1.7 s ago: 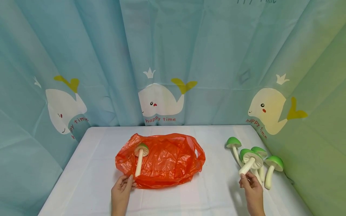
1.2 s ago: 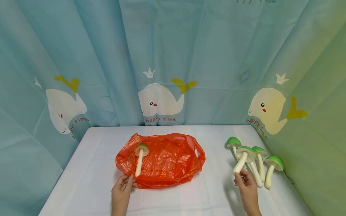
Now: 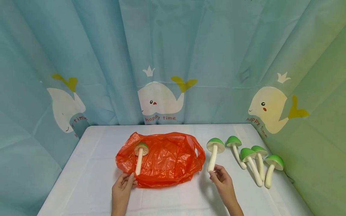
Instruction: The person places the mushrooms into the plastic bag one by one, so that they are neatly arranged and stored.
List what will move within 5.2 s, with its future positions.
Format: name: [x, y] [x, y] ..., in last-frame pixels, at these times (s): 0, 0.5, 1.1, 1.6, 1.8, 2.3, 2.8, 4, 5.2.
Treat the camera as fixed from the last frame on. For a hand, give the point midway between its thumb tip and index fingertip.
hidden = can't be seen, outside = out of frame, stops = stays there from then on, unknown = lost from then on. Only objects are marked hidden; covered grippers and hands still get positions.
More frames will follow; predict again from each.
green-capped toy mushroom: [215, 152] [199, 153] [185, 157] [177, 158] [174, 158] [167, 155] [163, 153] [155, 149] [151, 155]
right hand: [210, 170] [198, 172] [186, 175] [179, 176] [176, 175] [169, 170] [163, 167] [154, 160] [149, 168]

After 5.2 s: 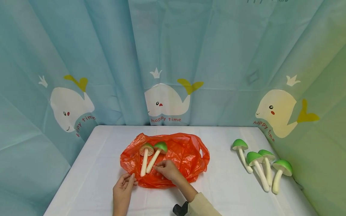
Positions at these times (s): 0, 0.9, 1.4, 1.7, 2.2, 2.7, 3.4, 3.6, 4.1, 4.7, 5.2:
right hand: [154, 168] [166, 161] [179, 161] [190, 157] [206, 155] [221, 156] [242, 162] [246, 166] [260, 172] [268, 184] [268, 186]

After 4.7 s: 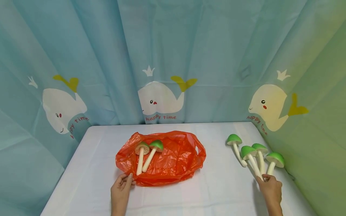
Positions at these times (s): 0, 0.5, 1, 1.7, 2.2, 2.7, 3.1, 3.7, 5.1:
green-capped toy mushroom: [252, 162] [252, 162] [252, 162] [252, 162] [251, 163] [248, 163] [248, 162] [246, 161] [250, 154]
right hand: [262, 177] [262, 178] [262, 179] [262, 179] [260, 180] [257, 180] [256, 181] [252, 177] [255, 167]

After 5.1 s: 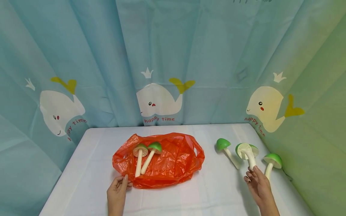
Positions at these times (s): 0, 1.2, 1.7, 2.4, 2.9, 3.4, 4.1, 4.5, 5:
green-capped toy mushroom: [248, 155] [227, 147] [211, 146] [193, 151] [183, 153] [176, 150] [169, 147] [168, 147] [164, 152]
right hand: [253, 168] [229, 162] [213, 162] [194, 167] [186, 166] [178, 160] [170, 154] [168, 155] [165, 160]

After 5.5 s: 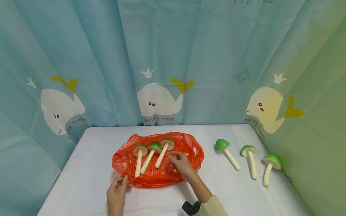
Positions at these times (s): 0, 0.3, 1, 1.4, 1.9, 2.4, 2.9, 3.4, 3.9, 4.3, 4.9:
green-capped toy mushroom: [227, 152] [227, 152] [227, 152] [227, 152] [227, 152] [227, 152] [227, 153] [226, 152] [227, 152] [222, 149] [215, 144]
right hand: [169, 156] [175, 155] [221, 158] [233, 160] [239, 166] [238, 165] [238, 167] [231, 169] [226, 166] [223, 161] [217, 158]

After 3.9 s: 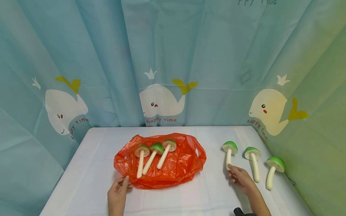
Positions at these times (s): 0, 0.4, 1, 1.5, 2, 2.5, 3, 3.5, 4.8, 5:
green-capped toy mushroom: [229, 154] [224, 151] [217, 146] [211, 141] [193, 149] [184, 152] [185, 148] [182, 149] [177, 152] [177, 152]
right hand: [229, 168] [226, 163] [219, 159] [212, 158] [197, 168] [187, 167] [184, 160] [182, 158] [200, 162] [216, 162]

